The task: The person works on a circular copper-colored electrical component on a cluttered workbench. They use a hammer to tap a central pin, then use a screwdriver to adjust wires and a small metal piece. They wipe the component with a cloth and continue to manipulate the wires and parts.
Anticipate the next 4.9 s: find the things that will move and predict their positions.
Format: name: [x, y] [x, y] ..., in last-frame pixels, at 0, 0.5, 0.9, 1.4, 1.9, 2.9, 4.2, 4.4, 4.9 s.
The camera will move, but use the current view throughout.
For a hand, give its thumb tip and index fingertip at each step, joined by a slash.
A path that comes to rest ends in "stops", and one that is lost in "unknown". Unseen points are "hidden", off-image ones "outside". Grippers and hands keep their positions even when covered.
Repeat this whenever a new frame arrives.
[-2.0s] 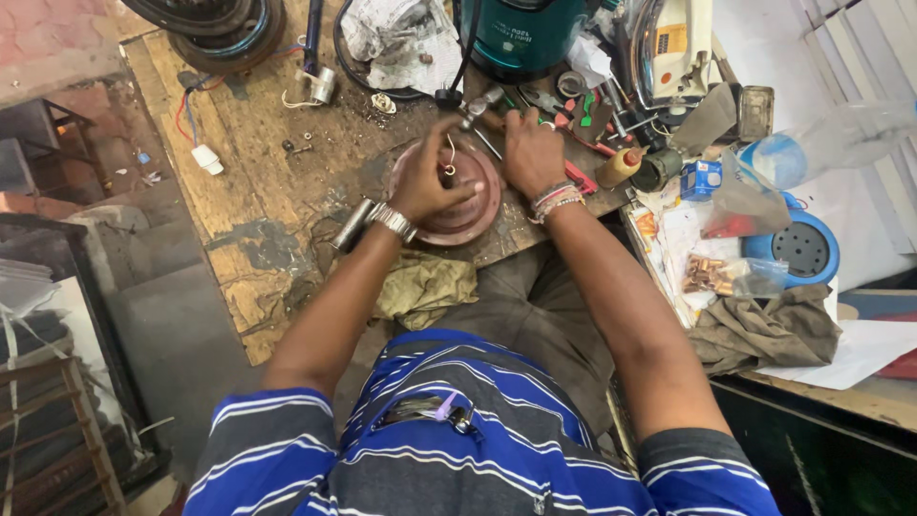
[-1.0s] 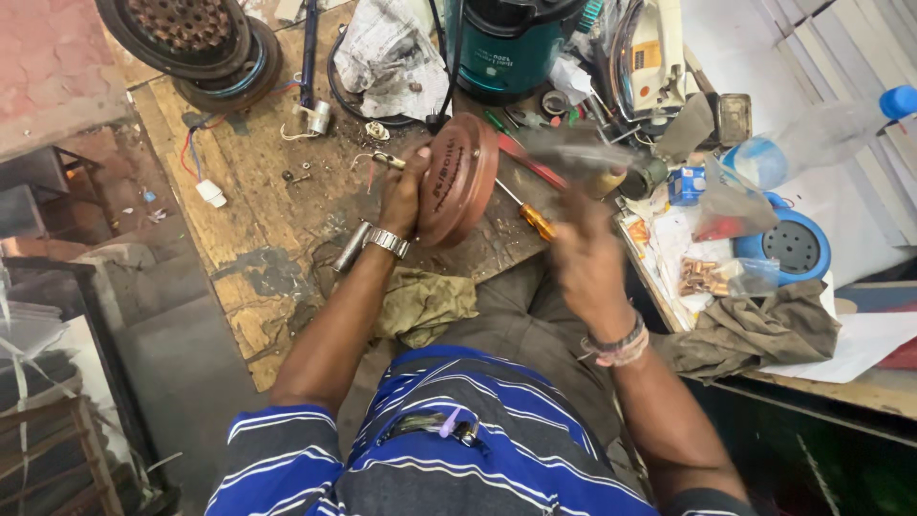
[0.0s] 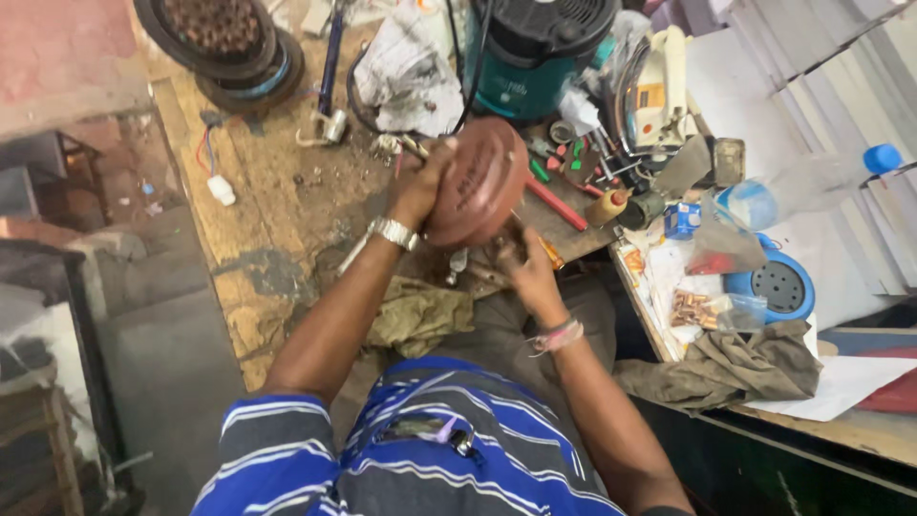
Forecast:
round copper-colored fan motor: [477, 182] [496, 260] [519, 252] [503, 216] [487, 197] [464, 191] [523, 220] [534, 237] [511, 226]
wooden-handled hammer: [484, 271] [481, 278] [479, 284] [476, 291] [475, 274] [576, 270] hidden hidden [488, 291]
left hand: [450, 148]/[453, 159] [479, 168]/[478, 210] [391, 47]/[451, 140] [458, 22]/[486, 108] outside/[456, 79] outside/[419, 62] outside/[456, 101] [413, 7]/[465, 109] outside/[478, 100]
right hand: [488, 267]/[501, 231] [494, 253]/[500, 216] [518, 248]/[518, 209] [484, 273]/[492, 253] [488, 278]/[488, 263] [554, 279]/[546, 282] [468, 256]/[489, 215] [476, 255]/[477, 232] [510, 262]/[497, 287]

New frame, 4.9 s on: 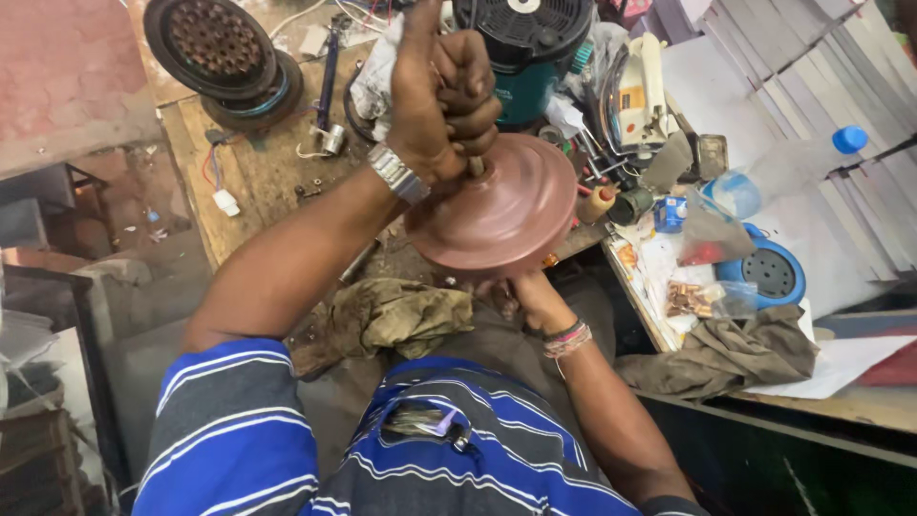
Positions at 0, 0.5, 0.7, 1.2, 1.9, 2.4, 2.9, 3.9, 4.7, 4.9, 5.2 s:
round copper-colored fan motor: [493, 206] [478, 203] [456, 209] [433, 214] [433, 218] [436, 172] [440, 160] [434, 172] [463, 183] [501, 200] [493, 229]
wooden-handled hammer: [480, 288] [475, 287] [470, 283] [503, 290] [532, 257] [536, 205] [551, 196] [538, 171] [486, 251] stops
left hand: outside/[459, 87] [413, 1]/[443, 92] [442, 71]/[444, 133] [445, 149]/[446, 177] [445, 206]/[415, 175] [436, 154]/[469, 147] [437, 139]/[473, 129] [442, 135]/[474, 128] [434, 142]/[454, 137] [481, 147]/[493, 140] [479, 108]/[468, 156]
right hand: [500, 258]/[488, 283] [484, 292]/[490, 271] [487, 294]/[495, 273] [509, 317]/[519, 291] [526, 294]/[531, 271] [531, 259]/[546, 228] [511, 246]/[532, 207] [514, 231]/[530, 197] [487, 274]/[503, 219] [480, 237]/[502, 188] [477, 244]/[482, 205]

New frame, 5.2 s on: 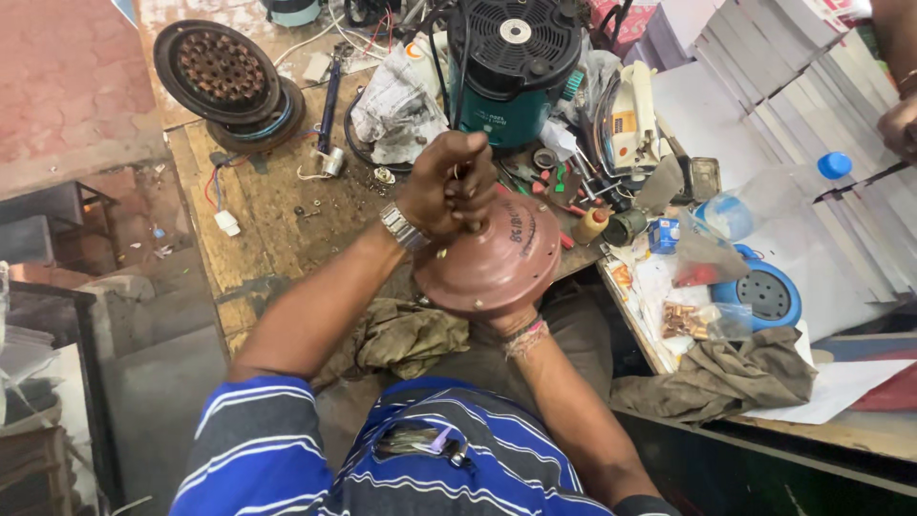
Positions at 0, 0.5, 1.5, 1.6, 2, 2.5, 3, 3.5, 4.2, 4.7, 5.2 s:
round copper-colored fan motor: [490, 255] [528, 242] [485, 161] [480, 165] [465, 161] [457, 163] [449, 177] [437, 221] [438, 235] [436, 230] [440, 224]
wooden-handled hammer: [473, 296] [473, 296] [473, 296] [473, 296] [474, 292] [512, 261] [523, 208] [500, 185] stops
small oil bottle with red nozzle: [590, 225] [590, 225] [590, 225] [590, 225] [590, 225] [590, 225] [590, 225] [590, 225] [590, 225] [590, 225] [594, 207]
orange-handled screwdriver: [524, 246] [524, 246] [524, 246] [524, 246] [524, 246] [524, 246] [544, 212] stops
left hand: [474, 142]/[464, 187] [443, 20]/[472, 119] outside/[487, 46] outside/[482, 46] [456, 5]/[462, 54] outside/[462, 62] [453, 44]/[448, 108] [456, 158]/[450, 193] [445, 190]/[446, 216] [449, 204]/[452, 223] [426, 241]/[405, 197]
right hand: [475, 267]/[481, 228] [534, 246]/[485, 228] [636, 267]/[546, 241] [636, 261]/[554, 277] [488, 325]/[491, 299] [527, 286]/[546, 279] [524, 235]/[544, 224] [482, 282]/[476, 276] [480, 278]/[477, 260] [514, 271]/[512, 257] [581, 218]/[611, 199]

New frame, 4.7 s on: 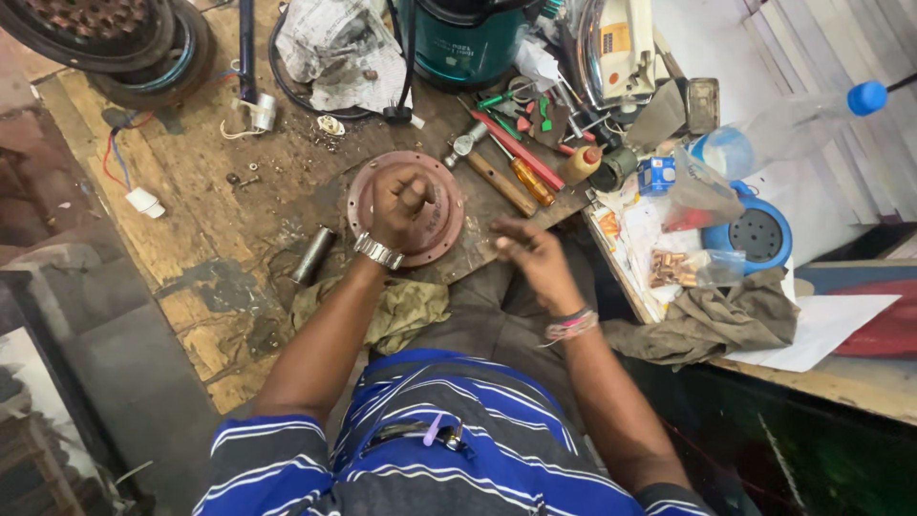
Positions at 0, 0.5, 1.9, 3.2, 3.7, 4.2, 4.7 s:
round copper-colored fan motor: [408, 209] [412, 202] [419, 197] [426, 195] [418, 205] [417, 213] [425, 199]
small oil bottle with red nozzle: [580, 163] [589, 154] [465, 178] [505, 174] [585, 143] [574, 159] [574, 159]
stained olive-yellow rag: [401, 311] [401, 311] [401, 311] [401, 311] [401, 311] [403, 316] [399, 220]
left hand: [419, 183]/[426, 198] [398, 222]/[366, 174] [394, 239]/[386, 190] [394, 242]/[389, 191] [403, 271]/[399, 214] [383, 312]/[395, 288] [399, 231]/[406, 205]
right hand: [503, 241]/[499, 223] [575, 168]/[609, 143] [461, 198]/[472, 169] [492, 188]/[518, 165] [574, 160]/[600, 138] [525, 206]/[546, 171] [422, 273]/[443, 210]

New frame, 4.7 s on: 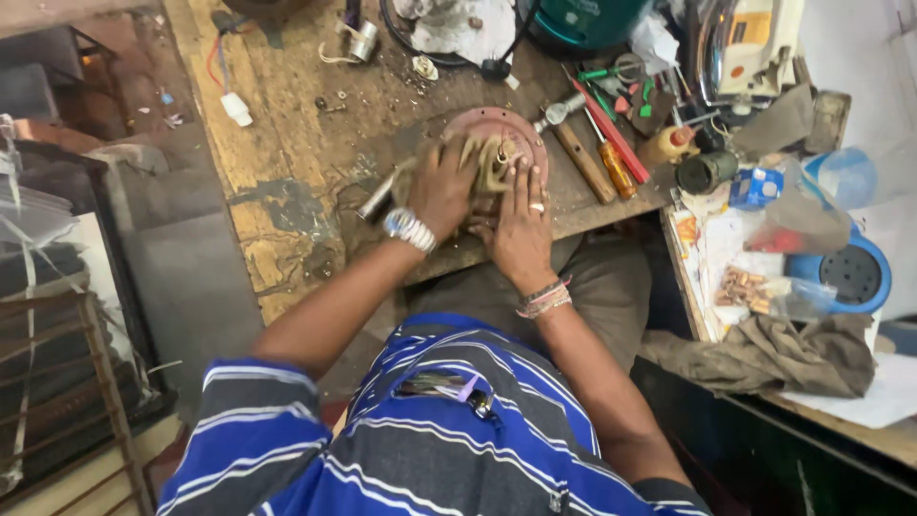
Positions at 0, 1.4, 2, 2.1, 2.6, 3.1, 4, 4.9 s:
stained olive-yellow rag: [466, 169] [399, 174] [328, 202] stops
left hand: [463, 180]/[478, 155] [363, 186]/[364, 170] [463, 165]/[458, 130] [496, 160]/[488, 130] [489, 153]/[494, 135] stops
right hand: [474, 229]/[512, 170] [590, 268]/[582, 222] [519, 163]/[519, 144] [506, 156]/[511, 123] [513, 139]/[520, 141] [512, 168]/[519, 144] [524, 191]/[533, 186] [514, 179]/[518, 172]

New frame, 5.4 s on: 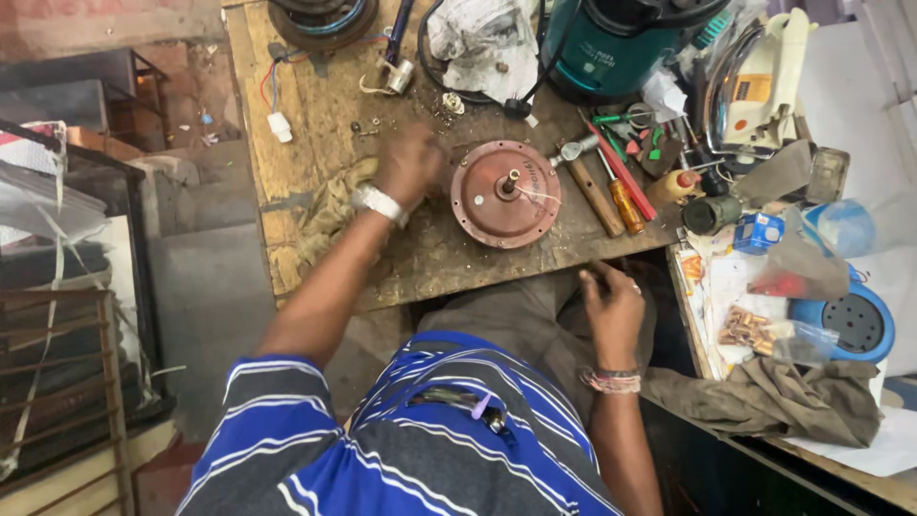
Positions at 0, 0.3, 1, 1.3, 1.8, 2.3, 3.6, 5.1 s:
stained olive-yellow rag: [330, 212] [330, 212] [330, 212] [359, 233] [347, 248] [369, 243] [535, 117] [366, 245]
short steel tube: [415, 209] [415, 209] [415, 209] [415, 209] [415, 209] [415, 209] [415, 209] [425, 272]
left hand: [437, 147]/[433, 123] [371, 89]/[366, 81] [330, 123]/[332, 116] [380, 204]/[366, 164] [389, 260]/[390, 248] [357, 247]/[366, 228] [250, 43]/[296, 28] [399, 273]/[397, 240]
right hand: [582, 273]/[592, 263] [562, 286]/[568, 275] [539, 292]/[541, 280] [537, 296]/[539, 283] [524, 300]/[524, 285] [522, 307]/[522, 292] [561, 105]/[560, 57] [487, 323]/[478, 297]

